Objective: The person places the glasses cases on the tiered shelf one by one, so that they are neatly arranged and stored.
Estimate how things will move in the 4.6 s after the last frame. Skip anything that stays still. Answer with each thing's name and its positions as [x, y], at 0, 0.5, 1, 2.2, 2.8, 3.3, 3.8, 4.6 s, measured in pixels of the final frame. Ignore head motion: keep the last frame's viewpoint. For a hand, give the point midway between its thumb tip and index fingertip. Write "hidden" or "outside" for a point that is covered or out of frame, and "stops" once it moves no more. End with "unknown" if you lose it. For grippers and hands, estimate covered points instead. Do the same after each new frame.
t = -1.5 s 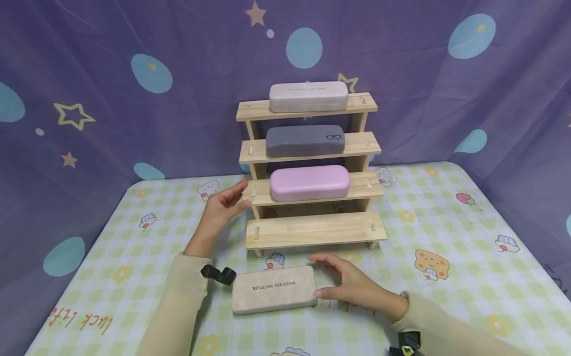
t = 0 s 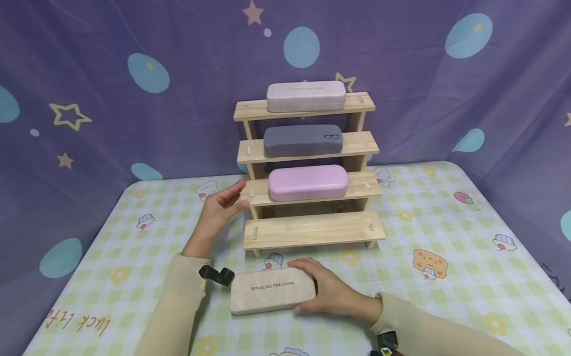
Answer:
beige glasses case with printed text: [273, 290] [273, 290] [275, 290] [311, 243] [314, 228] stops
right hand: [283, 285] [283, 287] [285, 285] [324, 241] [327, 225] [325, 223] stops

